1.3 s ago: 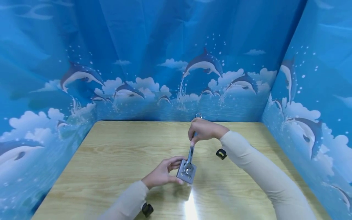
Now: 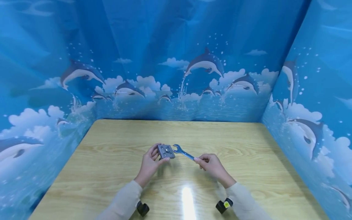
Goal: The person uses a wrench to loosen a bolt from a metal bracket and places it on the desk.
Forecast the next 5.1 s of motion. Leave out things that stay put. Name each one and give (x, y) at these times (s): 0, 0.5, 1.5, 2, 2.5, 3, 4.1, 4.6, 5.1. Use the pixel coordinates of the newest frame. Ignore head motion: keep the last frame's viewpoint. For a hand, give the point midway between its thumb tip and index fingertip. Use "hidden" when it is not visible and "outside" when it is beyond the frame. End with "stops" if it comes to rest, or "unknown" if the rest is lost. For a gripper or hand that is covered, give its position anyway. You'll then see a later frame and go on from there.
silver combination wrench: (195, 159) (190, 162) (189, 165) (192, 161) (197, 154) (194, 148) (192, 145) (198, 142) (214, 143)
square metal bracket with holes: (166, 152) (167, 152) (168, 153) (169, 155) (173, 161) (177, 167) (184, 172) (182, 172) (174, 164)
hex-head bolt: (167, 150) (170, 150) (169, 152) (171, 154) (174, 160) (179, 165) (186, 171) (185, 171) (175, 162)
left hand: (164, 150) (166, 150) (166, 151) (167, 154) (170, 160) (176, 165) (182, 168) (181, 169) (173, 161)
right hand: (195, 161) (189, 164) (188, 166) (190, 163) (193, 155) (191, 148) (188, 146) (195, 143) (212, 142)

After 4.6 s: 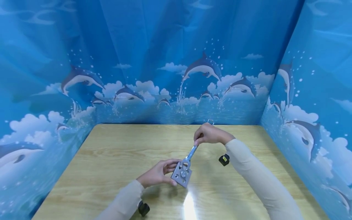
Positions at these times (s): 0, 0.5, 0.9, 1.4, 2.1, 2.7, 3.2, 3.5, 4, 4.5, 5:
silver combination wrench: (197, 144) (213, 145) (223, 154) (223, 160) (218, 159) stops
square metal bracket with holes: (181, 175) (173, 167) (168, 160) (168, 159) (168, 156) (170, 151) (170, 150) (171, 151) (175, 155) stops
hex-head bolt: (184, 174) (175, 165) (170, 159) (170, 158) (169, 155) (171, 150) (172, 149) (172, 149) (172, 157) stops
left hand: (180, 172) (172, 164) (167, 158) (166, 157) (166, 154) (168, 149) (169, 148) (169, 149) (175, 153) (178, 155) (178, 155)
right hand: (194, 145) (211, 145) (223, 155) (222, 159) (218, 158) (216, 159) (216, 159) (210, 153) (183, 154) (179, 157) (179, 157)

